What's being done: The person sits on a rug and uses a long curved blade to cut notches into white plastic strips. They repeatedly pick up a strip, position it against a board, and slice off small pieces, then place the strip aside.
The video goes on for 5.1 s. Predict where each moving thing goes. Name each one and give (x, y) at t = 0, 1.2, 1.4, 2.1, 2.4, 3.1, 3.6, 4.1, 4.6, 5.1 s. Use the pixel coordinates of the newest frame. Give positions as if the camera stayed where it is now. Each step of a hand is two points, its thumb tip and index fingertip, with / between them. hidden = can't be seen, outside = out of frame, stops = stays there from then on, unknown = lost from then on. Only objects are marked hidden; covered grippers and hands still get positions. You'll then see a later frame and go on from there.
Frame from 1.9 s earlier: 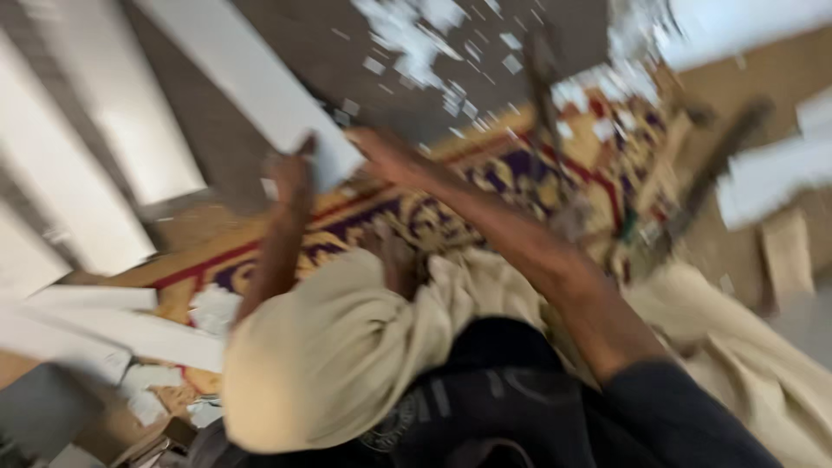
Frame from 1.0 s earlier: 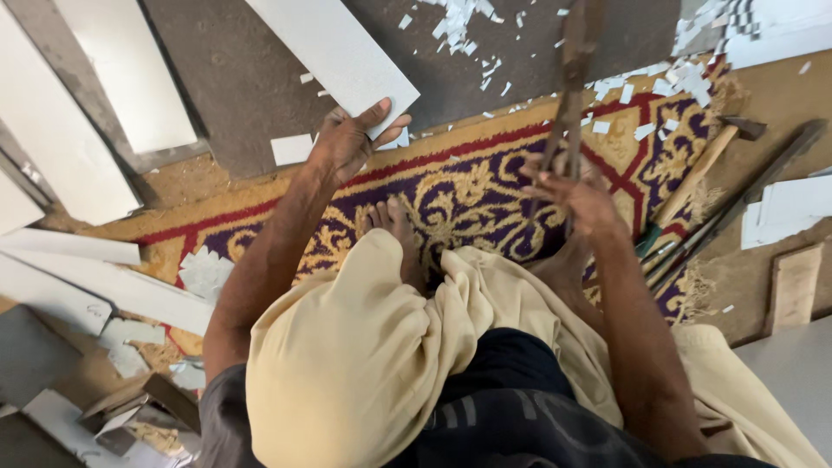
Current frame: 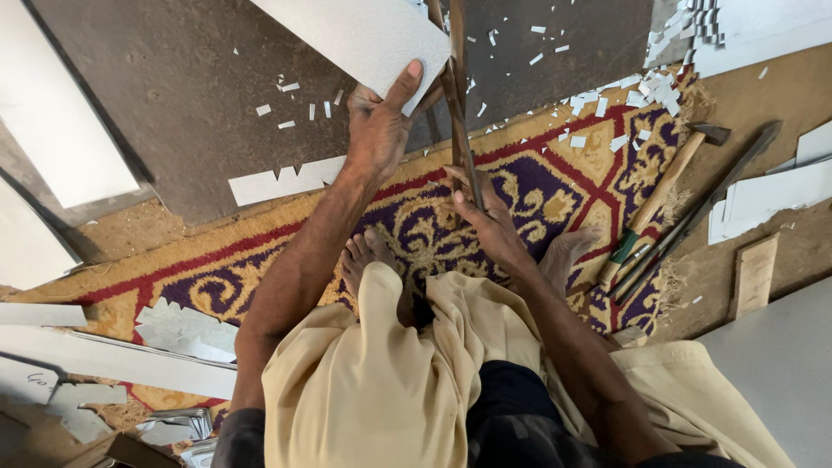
long white sheet strip: (364, 36) outside outside (286, 18) (344, 111) (344, 113) (352, 120) (359, 115) (375, 116) (369, 122)
large rusty metal shears: (455, 97) (448, 125) stops
small white notched template: (306, 177) (306, 177) (306, 177) (306, 177) (306, 177) (306, 177) (306, 177) (322, 180) (323, 140) (339, 159)
left hand: (416, 78)/(419, 83) (397, 84)/(400, 82) (375, 77)/(398, 93) (332, 108)/(317, 89) (332, 112)/(282, 80) (326, 115)/(283, 76) (307, 171)/(295, 150) (308, 181)/(295, 157) (297, 144)/(293, 141) (345, 140)/(333, 133)
right hand: (457, 193)/(448, 167) (438, 148)/(467, 111) (399, 129)/(399, 80) (374, 139)/(364, 134) (395, 165)/(392, 123) (375, 157)/(379, 112) (381, 150)/(382, 113) (393, 139)/(393, 107) stops

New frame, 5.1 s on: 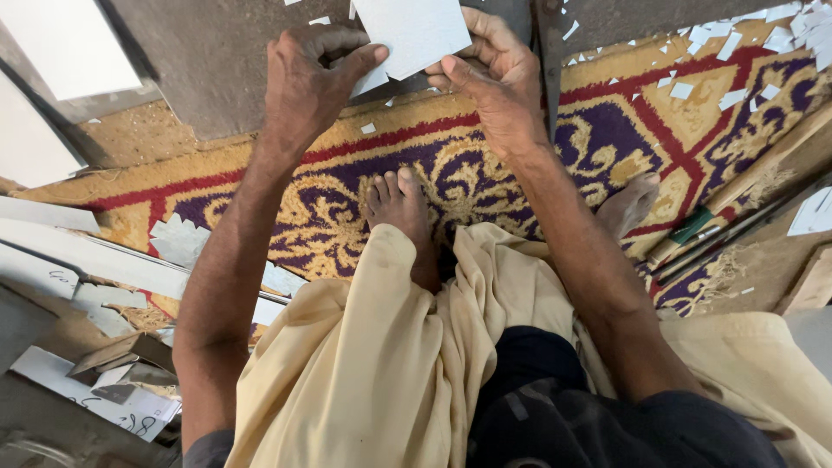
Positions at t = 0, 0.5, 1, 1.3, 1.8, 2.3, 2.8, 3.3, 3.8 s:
long white sheet strip: (413, 29) (415, 32) (407, 15) outside outside outside outside outside outside
large rusty metal shears: (547, 52) (547, 52) (547, 52) (554, 35) (554, 53) (525, 65) (511, 40) (501, 42) (503, 52)
small white notched template: (370, 78) (372, 79) (360, 77) (354, 46) (354, 32) (378, 15) (380, 18) (379, 20) (374, 45)
left hand: (380, 51)/(366, 40) (379, 56)/(365, 48) (391, 52)/(374, 39) (385, 22)/(370, 0) (382, 6)/outside outside outside outside (367, 26)/(352, 5)
right hand: (445, 60)/(451, 15) (446, 54)/(452, 17) (453, 62)/(469, 22) (513, 143)/(570, 100) (533, 197)/(551, 202) (544, 225)/(530, 191) (524, 187)/(509, 154) (525, 167)/(518, 182) (522, 185)/(515, 177)

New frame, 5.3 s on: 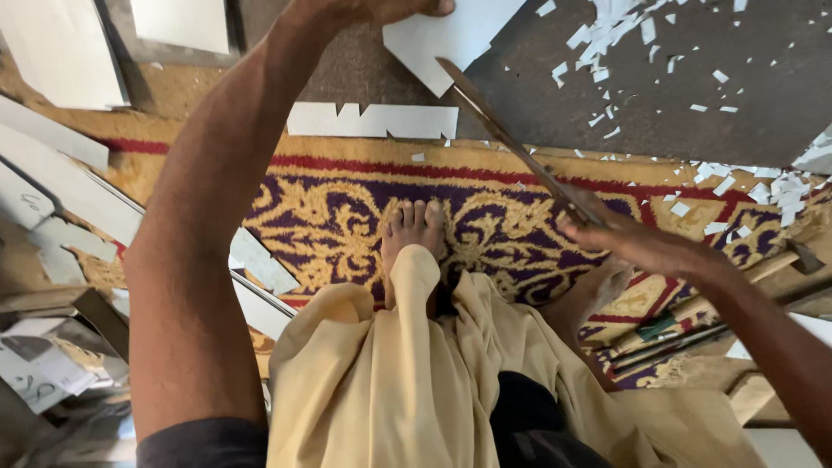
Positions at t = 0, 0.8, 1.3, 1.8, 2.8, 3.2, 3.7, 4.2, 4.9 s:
long white sheet strip: (452, 32) (470, 66) (469, 65) (469, 64) (484, 8) outside (482, 29) (522, 42) (677, 36)
large rusty metal shears: (514, 146) (496, 133) (498, 133) (489, 132) (496, 159) (535, 166) (557, 142) (574, 153) (650, 170)
left hand: (443, 18)/(434, 4) (431, 239)/(432, 206) (429, 244)/(433, 204) (433, 246)/(431, 211) outside (403, 44)/(400, 28) (474, 60)/(473, 57) (523, 94)/(516, 98) (675, 92)/(649, 108)
right hand: (564, 229)/(562, 183) (562, 212)/(564, 183) (555, 208)/(566, 214) (553, 202)/(548, 195) (546, 245)/(554, 213) (549, 245)/(552, 225) (539, 248)/(540, 244) (544, 247)/(539, 233) (570, 251)/(594, 214)

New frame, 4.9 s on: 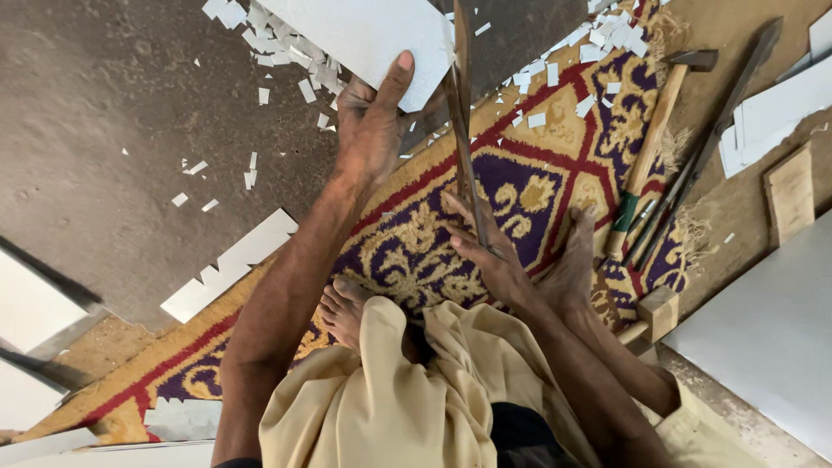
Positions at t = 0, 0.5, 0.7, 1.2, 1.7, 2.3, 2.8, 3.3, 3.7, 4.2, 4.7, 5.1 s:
long white sheet strip: (364, 32) (371, 16) (382, 30) (387, 36) (392, 36) (396, 41) (392, 42) (398, 46) (397, 49) (395, 46) (353, 40) (318, 74)
large rusty metal shears: (462, 124) (476, 122) (476, 115) (473, 119) (473, 116) (478, 122) (472, 116) (469, 119) (466, 119) (467, 115) (487, 111) (461, 121)
left hand: (403, 70)/(408, 87) (420, 58)/(429, 74) (416, 66)/(406, 104) (418, 66)/(401, 111) (421, 68)/(404, 112) (422, 66)/(404, 105) (421, 71)/(404, 109) (418, 69)/(399, 106) (418, 70)/(413, 104) (418, 66)/(410, 92) (375, 65)/(384, 72) (345, 107)/(358, 109)
right hand: (452, 240)/(459, 186) (468, 239)/(476, 186) (471, 224)/(465, 187) (462, 230)/(468, 181) (473, 196)/(454, 197) (462, 211)/(448, 205) (462, 211)/(455, 201) (460, 217)/(457, 198) (453, 215)/(445, 192) (452, 212)/(449, 201) (505, 207)/(507, 169) (479, 160)/(485, 151)

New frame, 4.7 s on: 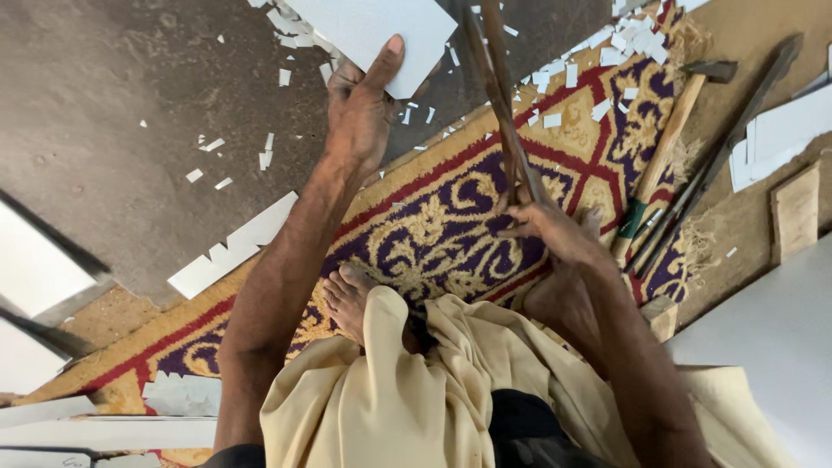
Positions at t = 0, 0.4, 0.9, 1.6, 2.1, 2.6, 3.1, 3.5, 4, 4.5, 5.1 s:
long white sheet strip: (377, 31) (342, 64) (323, 86) (301, 79) outside hidden hidden outside (122, 70) (263, 163) (191, 101)
large rusty metal shears: (502, 110) (474, 114) stops
left hand: (398, 58)/(405, 66) (366, 98)/(378, 100) (343, 119)/(354, 121) (340, 127)/(350, 118) (463, 209)/(495, 201) outside outside outside (266, 182)/(203, 158) (279, 176)/(194, 154) (289, 180)/(243, 159)
right hand: (514, 207)/(518, 169) (492, 158)/(498, 150) (400, 124)/(406, 121) (424, 84)/(432, 79) (329, 46)/outside unknown

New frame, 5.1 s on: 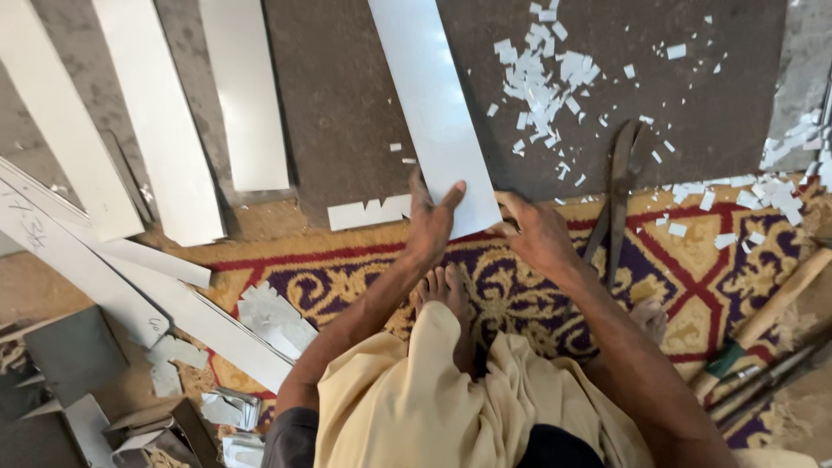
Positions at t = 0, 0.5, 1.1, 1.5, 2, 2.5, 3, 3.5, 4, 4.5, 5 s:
long white sheet strip: (432, 107) (441, 116) (493, 123) (536, 101) (559, 104) (553, 101) (518, 118) (511, 177) (495, 191) (481, 174) (449, 81)
large rusty metal shears: (616, 198) (616, 198) (616, 213) (614, 207) (602, 191) (586, 184) (584, 177) stops
left hand: (462, 187)/(431, 161) (478, 211)/(482, 211) (524, 176)/(505, 182) (570, 149)/(539, 155) (588, 142)/(574, 158) (582, 147)/(571, 160) (524, 157)/(538, 172) (475, 160)/(474, 150) (464, 172)/(468, 186) (474, 169)/(452, 139) (469, 165)/(431, 115)
right hand: (493, 226)/(493, 192) (501, 228)/(507, 188) (578, 294)/(598, 297) (580, 302)/(589, 270) (572, 266)/(579, 243) (565, 254)/(553, 279) (550, 213)/(586, 178) (523, 194)/(520, 184) (506, 216)/(518, 181) (525, 228)/(524, 186) (505, 206)/(506, 170)

